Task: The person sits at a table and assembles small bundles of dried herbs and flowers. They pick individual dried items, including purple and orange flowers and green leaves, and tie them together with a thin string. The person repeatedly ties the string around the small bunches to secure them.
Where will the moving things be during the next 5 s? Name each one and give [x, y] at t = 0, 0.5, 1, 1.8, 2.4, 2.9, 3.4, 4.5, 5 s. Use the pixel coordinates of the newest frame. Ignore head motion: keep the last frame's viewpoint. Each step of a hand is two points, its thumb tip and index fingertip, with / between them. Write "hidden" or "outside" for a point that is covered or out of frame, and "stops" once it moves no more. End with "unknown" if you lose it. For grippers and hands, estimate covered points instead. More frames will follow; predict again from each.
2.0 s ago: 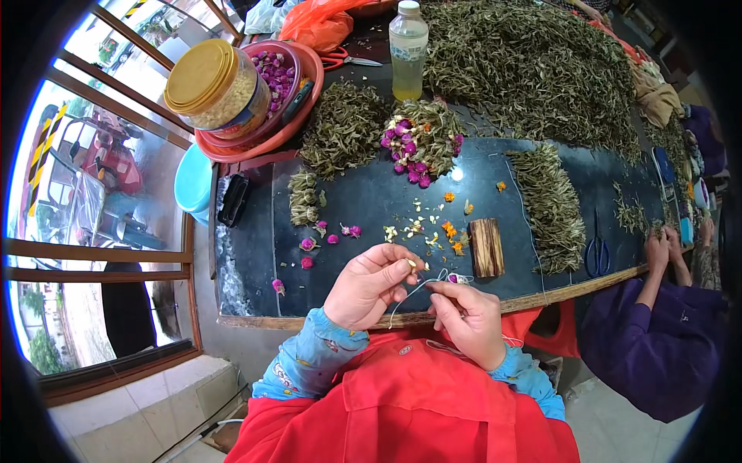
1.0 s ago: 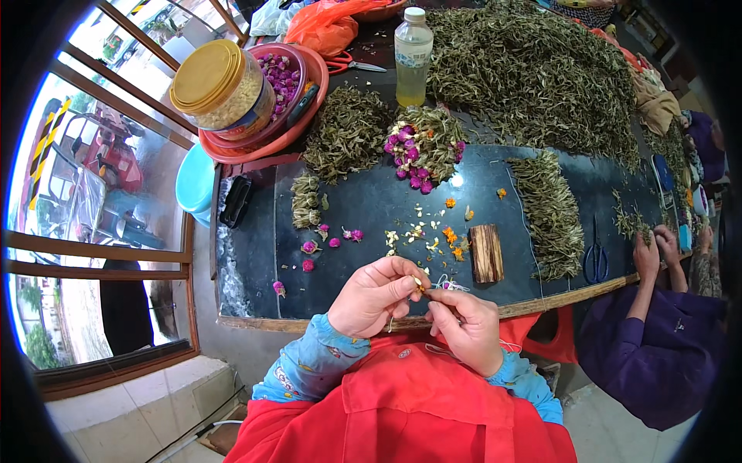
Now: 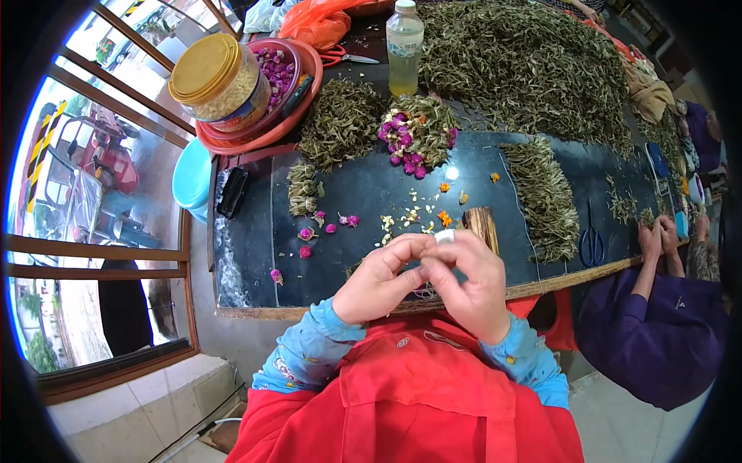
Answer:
white string with needle: [424, 292] [448, 244] [440, 231] [357, 272] [347, 296] [425, 282] [488, 267] [322, 305] [320, 303]
round purple dried flower: [437, 283] [429, 304] [416, 239] [400, 257] [429, 269] [434, 270] [438, 271] [427, 281] [427, 279]
small white flower bud: [423, 256] [433, 246] [444, 234] [431, 240] [449, 254] [458, 263] [466, 271] [439, 286] [435, 285]
left hand: [430, 269]/[440, 255] [433, 267]/[446, 265] [349, 255]/[359, 249] [221, 303]/[222, 291] [227, 350]/[222, 342] [432, 287]/[427, 252] [441, 283]/[442, 265] [413, 283]/[411, 280] [415, 284]/[412, 277]
right hand: [430, 262]/[431, 248] [481, 173]/[471, 170] [565, 154]/[555, 146] [571, 166]/[556, 159] [521, 185]/[508, 180] unknown

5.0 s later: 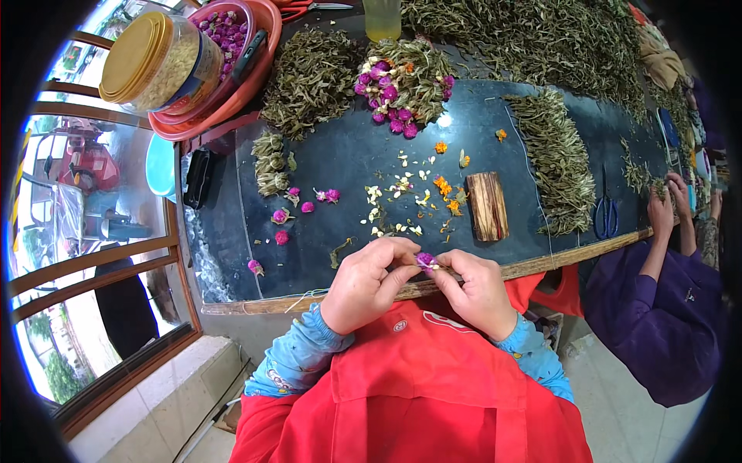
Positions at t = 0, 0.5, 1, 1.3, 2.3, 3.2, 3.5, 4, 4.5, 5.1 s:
white string with needle: [304, 299] [424, 279] [403, 277] [309, 296] [354, 286] [413, 252] [409, 257] [410, 260] [426, 281] [350, 298]
round purple dried flower: [424, 260] [430, 256] [428, 254] [425, 256] [433, 274] [430, 258] [427, 259] [437, 253] [490, 262] [634, 160]
small white flower bud: [435, 266] [439, 265] [437, 265] [432, 266] hidden [441, 265] [439, 264] [450, 258] hidden hidden
left hand: [411, 268]/[407, 261] [422, 292]/[422, 286] [427, 274]/[420, 259] [415, 269]/[413, 263] [297, 309]/[292, 285] [412, 282]/[407, 267] [418, 280]/[415, 271] [390, 284]/[392, 277] [379, 318]/[386, 296] [215, 352]/[218, 351]
right hand: [432, 270]/[439, 265] [439, 269]/[447, 267] [434, 271]/[445, 266] [429, 273]/[437, 267] [450, 282]/[451, 278] [445, 275]/[452, 272] [444, 274]/[450, 273] [450, 268]/[454, 268] [502, 271]/[500, 267] [637, 179]/[627, 173]

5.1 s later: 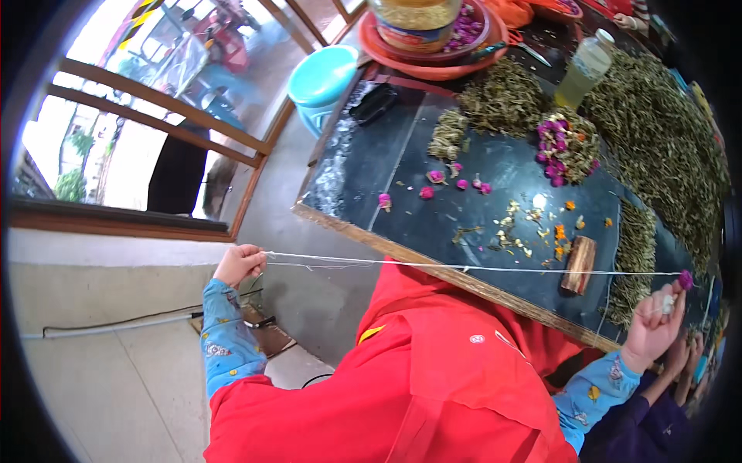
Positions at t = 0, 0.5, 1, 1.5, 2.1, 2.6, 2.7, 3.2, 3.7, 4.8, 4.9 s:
white string with needle: [464, 269] [428, 287] [420, 309] [509, 310] [500, 294] [531, 293] [532, 297] [532, 297] [525, 299] [528, 286] [526, 285]
round purple dried flower: [685, 280] [702, 288] [661, 300] [561, 316] [539, 314] [574, 297] [583, 302] hidden hidden [557, 263] [555, 262]
orange dried flower: [560, 233] [560, 233] [560, 233] [560, 233] [560, 233] [560, 233] [560, 233] [562, 234] [555, 262] [533, 245] [528, 238]
left hand: [264, 254]/[266, 256] [233, 261]/[236, 261] [220, 315]/[218, 308] [493, 300]/[527, 247] [434, 286]/[435, 288] [340, 231]/[340, 223] [409, 225]/[410, 217] [553, 235]/[555, 228] [542, 259]/[544, 252] [528, 249]/[530, 242] [524, 242]/[526, 236]
right hand: [682, 296]/[678, 286] [698, 303]/[697, 296] [712, 274]/[712, 262] [573, 335]/[576, 327] [629, 309]/[632, 282] [604, 315]/[608, 290] [594, 324]/[595, 306] [569, 303]/[568, 292] [552, 267]/[553, 263] [572, 210]/[576, 212] [566, 210]/[572, 213]

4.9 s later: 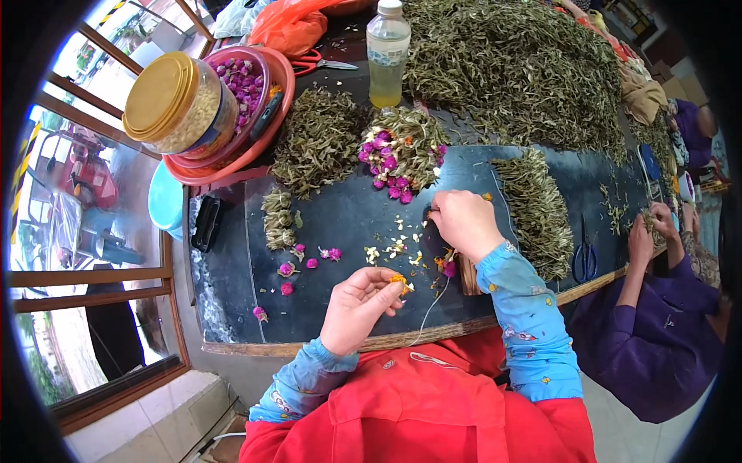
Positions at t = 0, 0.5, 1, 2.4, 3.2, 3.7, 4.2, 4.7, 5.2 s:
white string with needle: [430, 308] [421, 328] [418, 336] [407, 343] [419, 348] [414, 340] [416, 342] [418, 345] [421, 347]
round purple dried flower: [449, 270] [448, 273] [448, 278] [415, 328] hidden hidden hidden hidden hidden
orange dried flower: [398, 281] [405, 281] [396, 294] [420, 311] [407, 310] [414, 305] [420, 309] hidden hidden
orange dried flower: [430, 211] [408, 276] [400, 290] [422, 310] [412, 308] [418, 302] hidden hidden hidden
small bundle of dried green leaves: [279, 237] [279, 237] [279, 237] [279, 237] [360, 268] [388, 276] [414, 291] [425, 299] [419, 315]
left hand: [396, 287]/[397, 277] [395, 281]/[404, 272] [395, 300]/[397, 286] [396, 325]/[406, 316] [344, 266]/[350, 241] [390, 282]/[388, 256] [395, 305]/[415, 281] [398, 321]/[409, 281] [413, 311]/[428, 295]
right hand: [434, 214]/[443, 211] [417, 284]/[421, 277] [436, 309]/[420, 295] [424, 316]/[420, 314] [419, 314]/[412, 310] [421, 311]/[415, 307] [418, 310]/[418, 308] [420, 309]/[414, 300] [430, 305]/[426, 295]

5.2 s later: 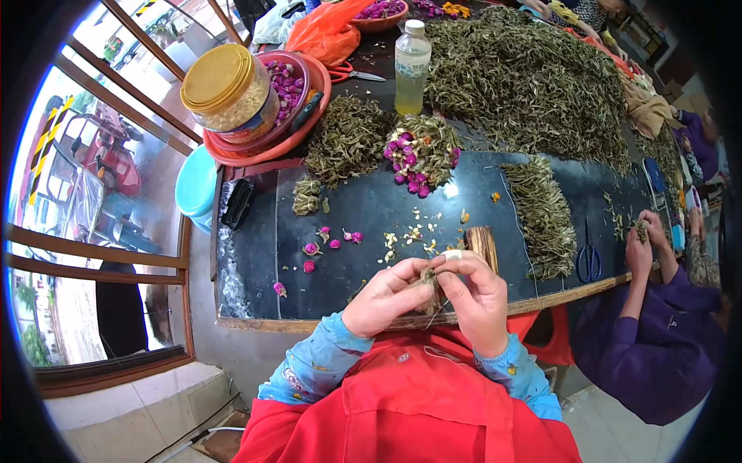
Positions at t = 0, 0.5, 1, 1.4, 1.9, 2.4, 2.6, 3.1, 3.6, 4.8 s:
white string with needle: [432, 317] [430, 244] [437, 264] [420, 293] [442, 297] [462, 310] [473, 326] [465, 280] [480, 312] [489, 280]
round purple dried flower: hidden hidden [400, 313] [276, 294] hidden hidden hidden hidden hidden hidden
small bundle of dried green leaves: [431, 289] [412, 274] [413, 282] [271, 270] [417, 295] [373, 271] [434, 295] [368, 242] [431, 296] [390, 194]
left hand: [426, 284]/[440, 274] [405, 261]/[431, 247] [412, 272]/[424, 271] [277, 267]/[288, 261] [420, 302]/[420, 289] [378, 273]/[380, 270] [436, 305]/[432, 289] [370, 241]/[372, 244] [433, 303]/[442, 284] [382, 215]/[379, 196]
right hand: [442, 277]/[439, 267] [475, 213]/[466, 211] [492, 210]/[481, 206] [596, 315]/[597, 309] [445, 308]/[440, 301] [552, 352]/[554, 347] [505, 314]/[503, 298] [540, 323]/[538, 327] [535, 330]/[537, 321] [510, 250]/[510, 251]

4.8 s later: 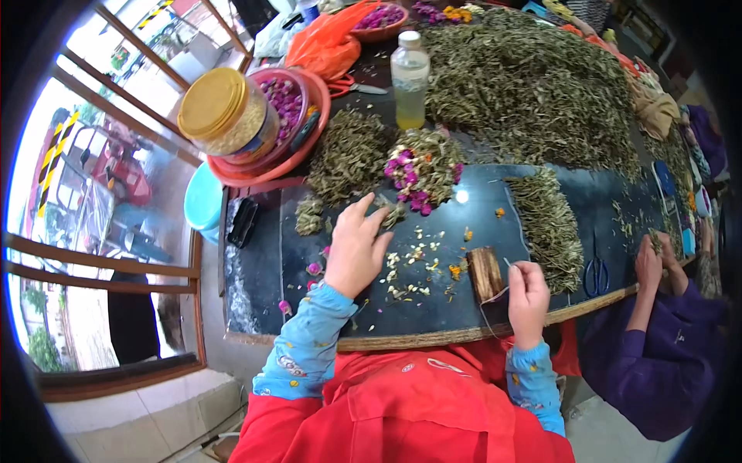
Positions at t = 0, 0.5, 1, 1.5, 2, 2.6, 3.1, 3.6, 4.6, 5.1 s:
white string with needle: [493, 299] [450, 300] [406, 306] [408, 324] [416, 322] [411, 315] [420, 314] [429, 313] [429, 365] [427, 364]
purple dried flower with green leaf: [314, 269] [314, 269] [314, 269] [314, 269] [314, 269] [314, 269] hidden hidden [391, 294] [399, 299]
left hand: [384, 235]/[380, 216] [255, 332]/[254, 301] [362, 312]/[362, 295] [394, 317]/[403, 321] [412, 314]/[399, 315] [383, 317]/[391, 309] [340, 281]/[342, 270] [349, 282]/[350, 272] [381, 295]/[389, 286] [391, 302]/[396, 297]
right hand: [515, 269]/[514, 269] [461, 303]/[462, 304] [418, 308]/[420, 308] [407, 338]/[408, 333] [425, 325]/[428, 322] [433, 324]/[433, 323] [476, 303]/[476, 274] [445, 311]/[436, 292] [421, 327]/[412, 318] [422, 325]/[415, 316]

